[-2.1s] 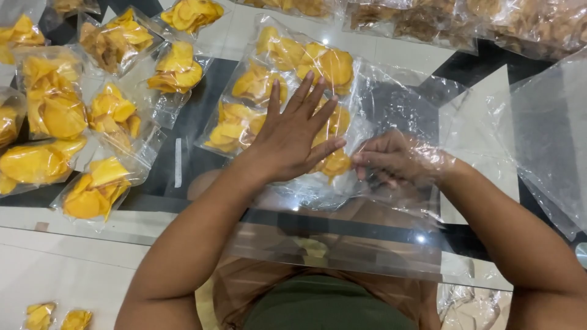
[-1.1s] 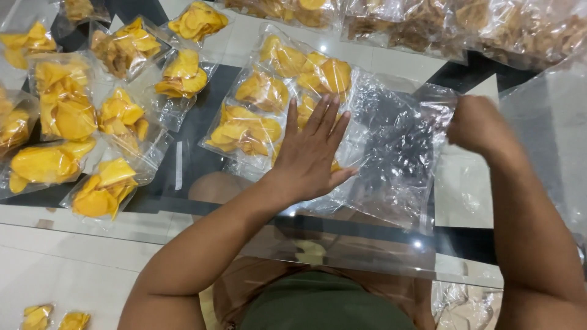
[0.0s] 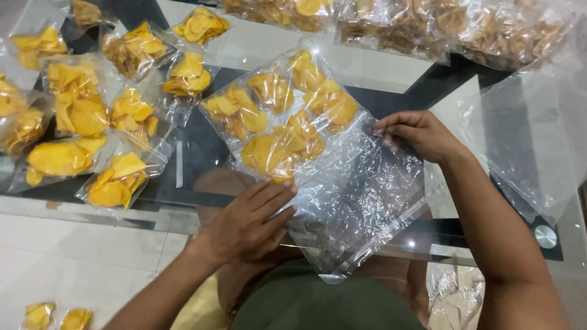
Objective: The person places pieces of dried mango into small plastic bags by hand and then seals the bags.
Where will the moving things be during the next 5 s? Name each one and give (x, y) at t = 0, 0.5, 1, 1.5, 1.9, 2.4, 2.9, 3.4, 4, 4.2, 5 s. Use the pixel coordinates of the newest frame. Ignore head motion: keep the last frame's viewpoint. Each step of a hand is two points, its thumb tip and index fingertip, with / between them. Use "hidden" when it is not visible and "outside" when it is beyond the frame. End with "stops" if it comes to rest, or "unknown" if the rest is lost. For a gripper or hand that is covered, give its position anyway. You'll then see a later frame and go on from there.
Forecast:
large clear bag filled with six mango packets: (307, 151) (308, 154) (306, 152) (311, 149) (310, 149) (304, 135) (311, 139) (307, 132) (311, 130) (314, 133) (317, 133)
left hand: (287, 225)/(298, 209) (262, 229)/(268, 214) (277, 217)/(287, 210) (292, 250)/(304, 204) (295, 221)/(298, 205) (263, 182)/(275, 191) (260, 174)/(262, 177) (300, 186)/(308, 174) (317, 183)/(306, 145) (263, 160)/(276, 140) (253, 161)/(252, 144)
right hand: (391, 131)/(381, 126) (378, 145)/(371, 131) (376, 144)/(369, 131) (377, 154)/(373, 135) (382, 148)/(374, 137) (389, 136)/(388, 150) (384, 145)/(389, 169) (380, 146)/(382, 163) (377, 143)/(359, 126) (389, 137)/(359, 122) (375, 147)/(365, 123)

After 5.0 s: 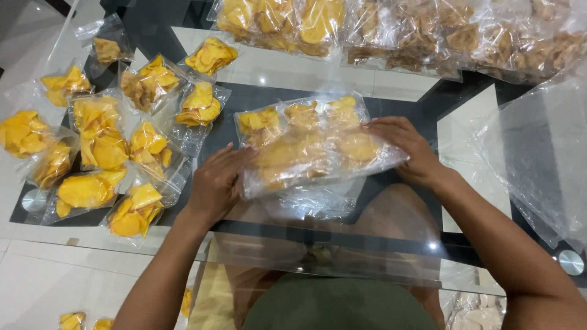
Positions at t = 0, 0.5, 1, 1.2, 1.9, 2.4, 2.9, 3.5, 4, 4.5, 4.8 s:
large clear bag filled with six mango packets: (314, 147) (331, 132) (329, 137) (326, 134) outside stops
large clear plastic bag: (537, 156) (537, 156) (537, 156) (537, 156) (537, 156) (537, 156) (546, 141) (467, 132) (392, 156) (331, 144) (322, 141)
left hand: (255, 173)/(255, 156) (267, 104)/(264, 131) (272, 136)/(265, 121) (269, 137)/(262, 120) (244, 117)/(252, 118) (259, 123)/(264, 125) (272, 130)/(277, 131) (348, 139)/(338, 149) (305, 154)/(303, 123) (247, 104)/(244, 75) (317, 167)/(289, 134)
right hand: (377, 156)/(366, 131) (407, 104)/(404, 123) (367, 139)/(371, 118) (358, 149)/(369, 114) outside (399, 71)/(416, 41) (480, 161)/(480, 152) (385, 170)/(373, 162) (423, 97)/(437, 66) (425, 106)/(440, 86) (403, 121)/(420, 107)

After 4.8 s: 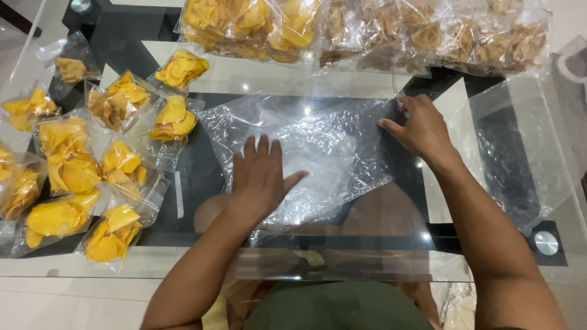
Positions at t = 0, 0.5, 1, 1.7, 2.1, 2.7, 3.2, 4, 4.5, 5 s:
large clear plastic bag: (307, 151) (308, 153) (322, 157) (315, 146) (315, 140) (308, 147) (308, 147) (307, 150) (293, 167) (268, 163)
left hand: (305, 175)/(275, 144) (302, 183)/(276, 144) (248, 125)/(241, 78) (241, 189)/(247, 194) (274, 218)/(266, 205) (293, 192)/(274, 157) (296, 191)/(276, 156) (298, 182)/(275, 142) (356, 173)/(359, 153) (381, 161)/(384, 158)
right hand: (386, 123)/(400, 108) (385, 114)/(409, 87) (390, 114)/(393, 102) (443, 99)/(462, 105) (436, 136)/(406, 135) (394, 131)/(396, 128) (394, 142)/(396, 133) (416, 118)/(422, 103) (363, 177)/(348, 153) (351, 160)/(337, 141)

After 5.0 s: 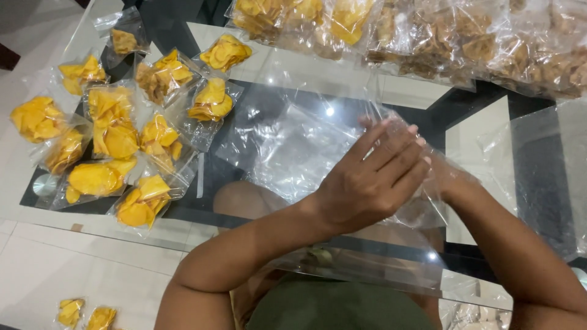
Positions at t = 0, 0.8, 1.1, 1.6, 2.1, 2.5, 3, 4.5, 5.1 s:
large clear plastic bag: (326, 142) (340, 148) (348, 147) (353, 142) (334, 127) stops
small clear packet of dried mango: (226, 53) (226, 53) (226, 53) (217, 44) (340, 116) (383, 160) (362, 180) (357, 184) (357, 186)
left hand: (424, 161)/(428, 158) (269, 73)/(287, 67) (197, 86)/(202, 86) outside (352, 82)/(359, 73) (415, 142)/(421, 132) (363, 135)/(367, 125) (352, 145)/(356, 137) (355, 146)/(357, 133)
right hand: (385, 159)/(373, 138) (440, 132)/(429, 121) (443, 127)/(434, 111) (444, 128)/(430, 116) (453, 97)/(468, 78) (411, 148)/(415, 132) (384, 139)/(380, 129) (384, 141)/(377, 135) (372, 148)/(369, 136)

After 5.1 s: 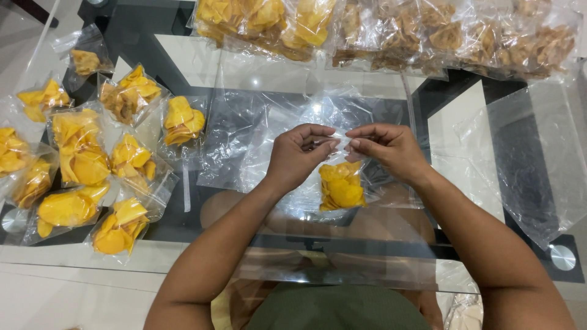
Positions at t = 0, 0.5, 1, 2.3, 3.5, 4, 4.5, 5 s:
small clear packet of dried mango: (341, 183) (342, 180) (341, 178) (337, 174) (333, 162) (329, 159) (327, 156) (314, 126)
left hand: (333, 145)/(334, 132) (329, 142)/(336, 133) (320, 144)/(336, 133) (329, 143)/(330, 131) (320, 144)/(330, 121) (325, 149)/(330, 130) (327, 137)/(329, 127) (351, 155)/(355, 146)
right hand: (351, 145)/(347, 133) (354, 141)/(349, 129) (358, 142)/(348, 134) (353, 141)/(346, 132) (358, 139)/(349, 129) (356, 139)/(346, 133) (358, 144)/(343, 142) (365, 124)/(352, 131)

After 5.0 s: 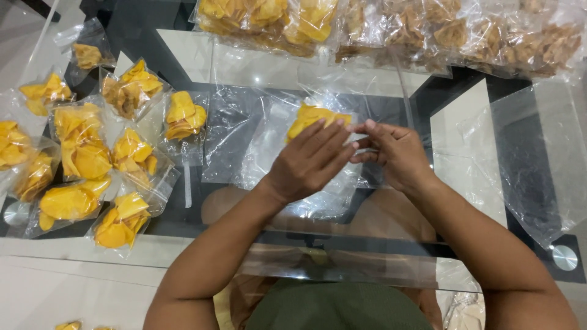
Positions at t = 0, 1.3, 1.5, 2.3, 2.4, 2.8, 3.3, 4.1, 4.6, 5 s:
large clear plastic bag: (307, 121) (329, 130) (329, 130) (301, 135) (300, 136) (305, 140) (323, 161) (322, 173) (329, 167) (326, 167)
small clear packet of dried mango: (317, 124) (417, 70) (440, 61) (352, 137) (343, 135) (338, 130) (297, 123) (255, 131) (252, 117) (265, 121)
left hand: (355, 153)/(358, 144) (275, 105)/(252, 82) (276, 105)/(252, 81) (360, 174)/(353, 128) (375, 216)/(370, 170) (375, 197)/(368, 198) (397, 235)/(395, 227) (407, 243)/(401, 233) (300, 127)/(300, 101) (270, 129)/(271, 104)
right hand: (368, 122)/(355, 129) (446, 73)/(442, 78) (472, 61)/(467, 67) (381, 132)/(376, 132) (374, 132)/(369, 131) (369, 132)/(372, 116) (329, 138)/(320, 132) (300, 149)/(284, 139) (314, 145)/(307, 147) (301, 153)/(293, 138)

